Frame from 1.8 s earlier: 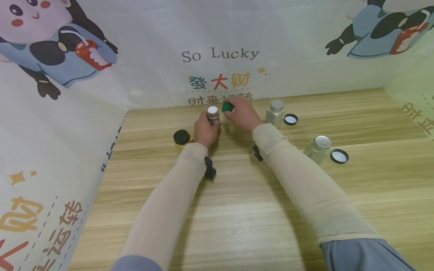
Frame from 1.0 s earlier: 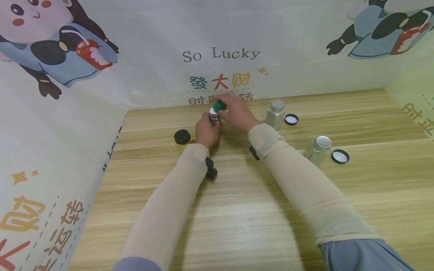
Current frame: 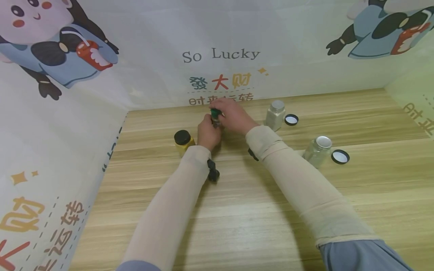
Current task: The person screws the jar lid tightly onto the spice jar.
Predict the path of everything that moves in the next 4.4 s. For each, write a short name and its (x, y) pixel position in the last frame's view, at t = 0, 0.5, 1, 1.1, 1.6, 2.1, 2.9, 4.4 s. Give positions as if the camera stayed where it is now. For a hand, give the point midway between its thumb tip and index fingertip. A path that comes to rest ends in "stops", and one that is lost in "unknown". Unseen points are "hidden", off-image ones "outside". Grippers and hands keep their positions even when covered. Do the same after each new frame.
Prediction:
green lid: (216, 113) (215, 113) (216, 113) (217, 113) (218, 113) (218, 112) (219, 115) (220, 135)
small round spice jar: (216, 122) (216, 122) (216, 122) (216, 122) (216, 124) (217, 124) (219, 127) (219, 146)
left hand: (213, 122) (213, 122) (214, 124) (214, 124) (214, 124) (215, 125) (216, 127) (217, 147)
right hand: (209, 112) (209, 113) (209, 114) (209, 114) (209, 114) (212, 114) (213, 118) (213, 138)

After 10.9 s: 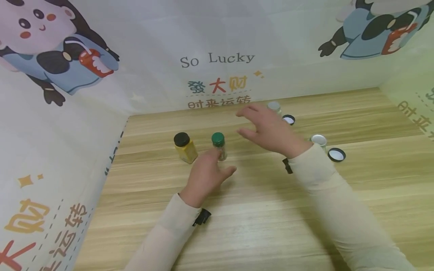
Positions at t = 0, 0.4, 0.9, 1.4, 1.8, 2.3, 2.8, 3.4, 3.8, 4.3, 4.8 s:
square glass jar of pale spice: (317, 143) (317, 143) (317, 143) (317, 143) (317, 150) (317, 148) (317, 148) (316, 148) (310, 148) (295, 148) (272, 147)
left hand: (224, 160) (246, 156) (271, 152) (293, 146) (300, 145) (303, 146) (303, 147) (302, 147) (298, 146) (284, 145) (262, 144)
right hand: (231, 124) (285, 111) (323, 129) (318, 144) (316, 147) (316, 150) stops

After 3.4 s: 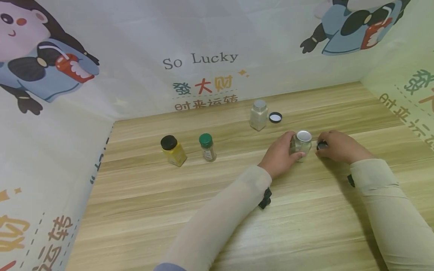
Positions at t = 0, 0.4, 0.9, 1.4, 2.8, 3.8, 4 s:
square glass jar of pale spice: (301, 145) (295, 145) (280, 146) (257, 146) hidden (242, 147) (242, 147)
black lid with white liner: (322, 146) (322, 146) (322, 146) (322, 146) (313, 140) (287, 136) (281, 135)
left hand: (290, 144) (285, 143) (271, 143) (250, 143) unknown
right hand: (305, 147) (305, 147) (305, 147) (304, 147) (297, 142) (273, 138) (267, 137)

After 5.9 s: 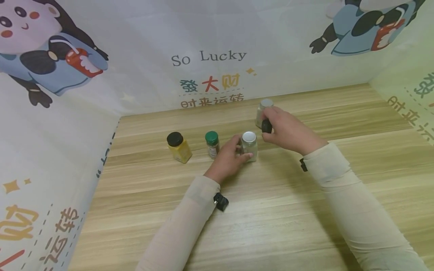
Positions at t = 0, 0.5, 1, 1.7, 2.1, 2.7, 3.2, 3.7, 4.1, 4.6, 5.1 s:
black lid with white liner: (267, 126) (266, 127) (263, 127) (259, 126) (254, 131) (250, 135) (249, 137) stops
right hand: (255, 128) (255, 130) (252, 130) (247, 130) (242, 133) (239, 136) (238, 139) stops

